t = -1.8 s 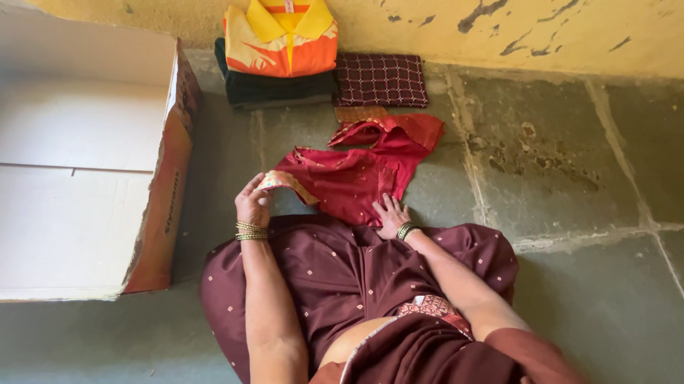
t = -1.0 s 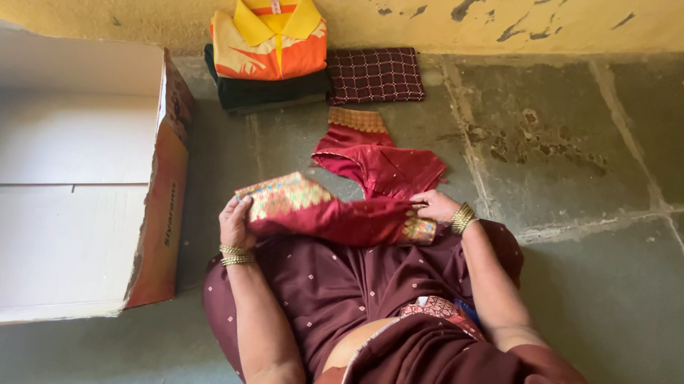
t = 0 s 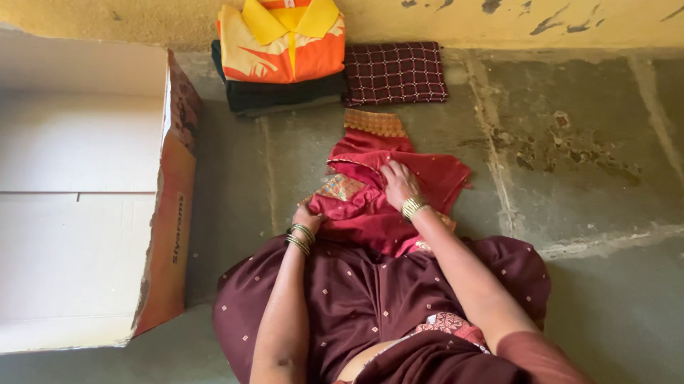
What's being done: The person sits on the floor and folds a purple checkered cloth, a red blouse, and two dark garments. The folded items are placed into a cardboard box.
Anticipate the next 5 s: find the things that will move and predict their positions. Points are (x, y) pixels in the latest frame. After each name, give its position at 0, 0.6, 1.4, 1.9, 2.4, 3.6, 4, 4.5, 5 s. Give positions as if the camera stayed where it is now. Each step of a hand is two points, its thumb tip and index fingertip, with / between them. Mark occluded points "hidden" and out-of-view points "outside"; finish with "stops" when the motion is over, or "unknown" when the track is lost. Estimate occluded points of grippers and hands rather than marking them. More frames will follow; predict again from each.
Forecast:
red blouse with gold trim: (376, 194) (361, 194) (357, 193) (349, 193) (352, 192) (366, 180) (362, 185) (362, 187) (354, 191)
left hand: (325, 214)/(308, 199) (329, 225)/(332, 218) (321, 220)/(324, 218) (328, 237)/(336, 238) (330, 231)/(343, 225) (305, 198)/(301, 194) (307, 193)/(308, 198) (310, 198)/(309, 193) (284, 203)/(285, 196)
right hand: (390, 184)/(384, 168) (342, 208)/(327, 203) (357, 210)/(335, 194) (346, 231)/(323, 221) (361, 223)/(356, 222) (345, 201)/(344, 196) (341, 221)/(334, 211) (413, 194)/(423, 168) (427, 164)/(426, 157)

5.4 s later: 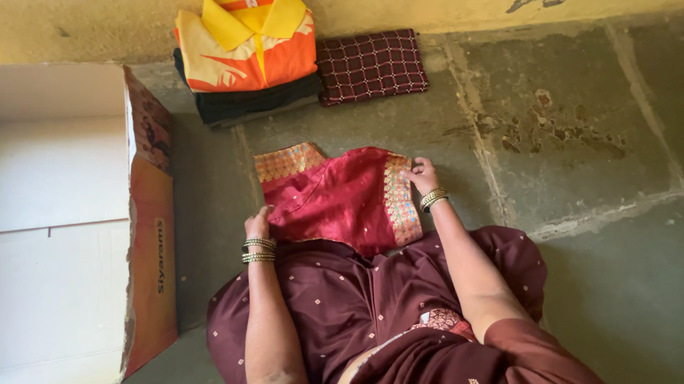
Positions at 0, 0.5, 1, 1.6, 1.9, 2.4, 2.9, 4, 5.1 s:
red blouse with gold trim: (340, 198) (336, 202) (333, 202) (328, 205) (332, 204) (332, 206) (327, 207) (331, 208) (334, 206)
right hand: (398, 169)/(414, 154) (392, 167)/(400, 156) (394, 171)/(393, 167) (392, 177)/(394, 174) (401, 171)/(402, 171) (371, 183)/(380, 158) (324, 164)/(326, 161) (323, 164)/(318, 168) (312, 150)/(317, 154)

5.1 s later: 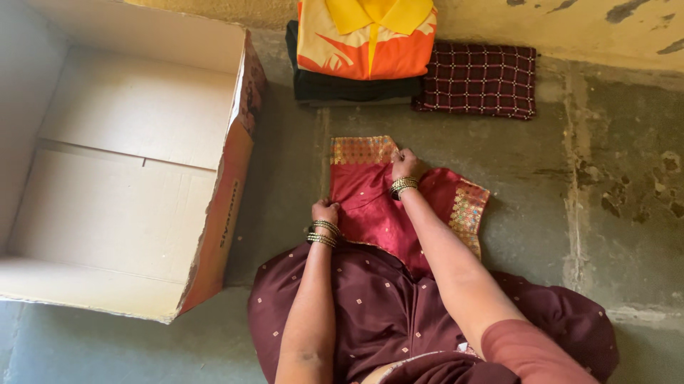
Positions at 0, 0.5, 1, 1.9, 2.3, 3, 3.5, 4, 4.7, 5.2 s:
red blouse with gold trim: (398, 211) (396, 211) (395, 211) (395, 210) (395, 200) stops
right hand: (392, 150)/(396, 155) (391, 152)/(396, 155) (386, 155)/(401, 145) (419, 191)/(425, 175) (428, 243)/(436, 211) (405, 270)/(406, 238) (410, 269)/(412, 240) (409, 255)/(414, 232) (364, 248)/(361, 214) (388, 204)/(395, 173)

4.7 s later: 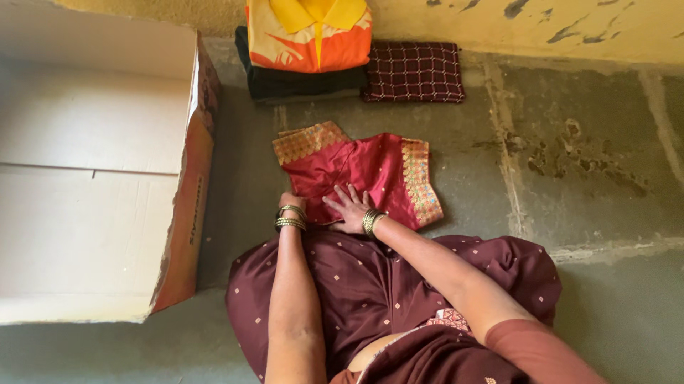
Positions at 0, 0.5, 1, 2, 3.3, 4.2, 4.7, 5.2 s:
red blouse with gold trim: (357, 177) (358, 182) (359, 180) (362, 182) (361, 195) (360, 199) (360, 197) (364, 194)
left hand: (305, 198)/(296, 197) (300, 200)/(297, 202) (302, 200)/(296, 202) (303, 195)/(293, 194) (315, 194)/(292, 174) (310, 201)/(295, 175) (309, 191)/(292, 175) (308, 168)/(301, 156)
right hand: (334, 229)/(328, 199) (352, 186)/(355, 157) (385, 201)/(391, 174) (411, 146)/(413, 137) (351, 152)/(359, 151) (350, 157)/(355, 148) (348, 155)/(349, 145) (381, 168)/(377, 151)

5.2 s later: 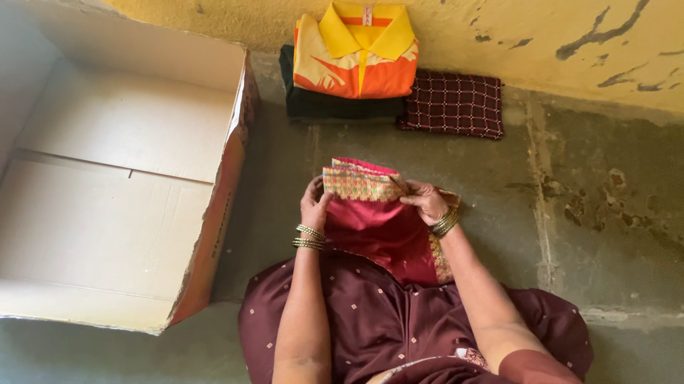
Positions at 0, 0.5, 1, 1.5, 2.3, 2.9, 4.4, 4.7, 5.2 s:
red blouse with gold trim: (385, 224) (382, 228) (382, 229) (381, 229) (380, 230) (377, 231) (391, 239) (392, 225) (432, 198)
left hand: (331, 192)/(325, 177) (329, 192)/(331, 192) (329, 193)/(330, 188) (326, 190)/(323, 186) (319, 189)/(319, 182) (315, 189)/(316, 181) (355, 209)/(357, 201) (342, 199)/(343, 191) (362, 209)/(368, 198)
right hand: (405, 199)/(403, 182) (400, 206)/(397, 187) (386, 198)/(389, 192) (388, 199)/(393, 196) (387, 201)/(388, 190) (386, 207)/(385, 199) (411, 232)/(404, 206) (465, 209)/(459, 201) (520, 221)/(521, 209)

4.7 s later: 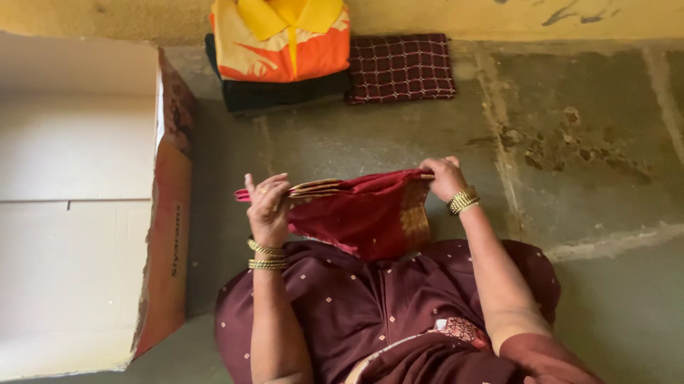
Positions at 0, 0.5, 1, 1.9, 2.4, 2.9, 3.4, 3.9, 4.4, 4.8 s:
red blouse with gold trim: (355, 210) (388, 176) (372, 176) (370, 176) (368, 180) (369, 179) (367, 175) stops
left hand: (293, 194)/(291, 187) (319, 200)/(320, 189) (318, 213)/(317, 206) (314, 212)/(312, 205) (320, 215)/(317, 216) (317, 228)/(319, 222) (317, 226)/(317, 222) stops
right hand: (429, 179)/(422, 173) (481, 182)/(478, 171) (445, 202)/(451, 190) (440, 209)/(447, 202) (415, 219)/(412, 209) (453, 201)/(453, 198) (433, 198)/(437, 202) (440, 206)/(445, 196) (441, 201)/(443, 195) (451, 200)/(449, 194)

